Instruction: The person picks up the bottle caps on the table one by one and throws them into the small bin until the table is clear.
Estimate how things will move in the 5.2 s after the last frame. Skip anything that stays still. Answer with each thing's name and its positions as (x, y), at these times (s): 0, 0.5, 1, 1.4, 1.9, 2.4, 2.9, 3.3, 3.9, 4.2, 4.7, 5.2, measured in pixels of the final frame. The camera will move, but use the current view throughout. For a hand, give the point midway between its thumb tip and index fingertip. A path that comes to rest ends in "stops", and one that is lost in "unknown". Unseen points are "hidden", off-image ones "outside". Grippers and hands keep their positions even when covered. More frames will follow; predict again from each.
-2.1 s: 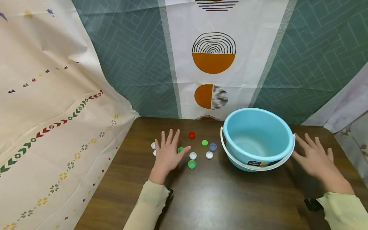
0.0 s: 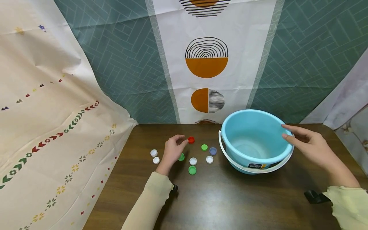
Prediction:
red bottle cap: (191, 140) (191, 140) (191, 140) (192, 140) (190, 139) (186, 131) (186, 126) (196, 118) (219, 111) (231, 113) (243, 117) (251, 119)
left hand: (185, 139) (188, 139) (190, 141) (190, 141) (189, 140) (186, 131) (186, 127) (196, 120) (220, 111) (232, 114) (244, 118) (252, 121)

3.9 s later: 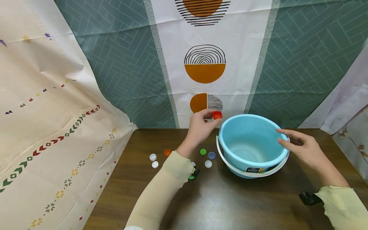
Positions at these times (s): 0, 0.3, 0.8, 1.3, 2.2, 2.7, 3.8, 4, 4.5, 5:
red bottle cap: (217, 115) (229, 117) (240, 120) (248, 123) (255, 126) (239, 146) stops
left hand: (218, 115) (229, 118) (241, 122) (249, 125) (255, 127) (250, 124) (198, 129) (199, 137) (203, 149) (203, 151)

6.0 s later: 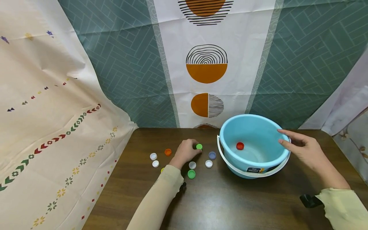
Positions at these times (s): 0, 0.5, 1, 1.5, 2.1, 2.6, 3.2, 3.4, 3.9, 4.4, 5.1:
light green bottle cap: (199, 146) (192, 135) (192, 123) (202, 115) (217, 111) (232, 115) (251, 119) (253, 122) (256, 123) (245, 153) (245, 153)
left hand: (199, 148) (192, 135) (192, 123) (202, 115) (218, 112) (233, 116) (252, 122) (255, 123) (257, 125) (258, 124) (237, 114)

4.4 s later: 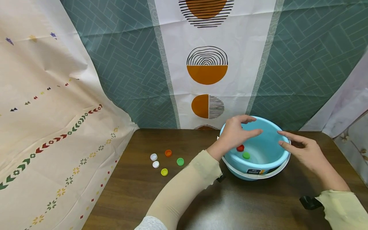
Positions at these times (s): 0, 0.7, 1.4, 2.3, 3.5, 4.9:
translucent blue bottle cap: (212, 156) (212, 156) (212, 156) (212, 155) (211, 154) (195, 125)
left hand: (258, 126) (237, 115) (205, 132) (213, 154) (210, 156) (194, 125)

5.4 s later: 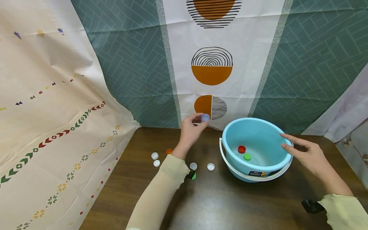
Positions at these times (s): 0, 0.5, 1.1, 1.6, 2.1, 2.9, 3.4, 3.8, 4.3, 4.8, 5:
translucent blue bottle cap: (205, 118) (216, 117) (237, 118) (253, 121) (260, 125) (263, 127) (256, 164) stops
left hand: (205, 118) (217, 118) (237, 118) (254, 123) (261, 126) (264, 127) (263, 125) (254, 121) (224, 119) (210, 136) (211, 144)

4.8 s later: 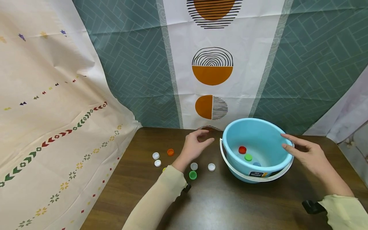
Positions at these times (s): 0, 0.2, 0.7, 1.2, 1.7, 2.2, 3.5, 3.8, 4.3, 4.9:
white bottle cap: (212, 167) (212, 167) (212, 167) (212, 167) (212, 166) (210, 160) (199, 132) (199, 125) (208, 118) (223, 116)
left hand: (210, 136) (212, 144) (214, 159) (213, 167) (211, 168) (210, 163) (199, 133) (200, 126) (208, 120) (224, 117)

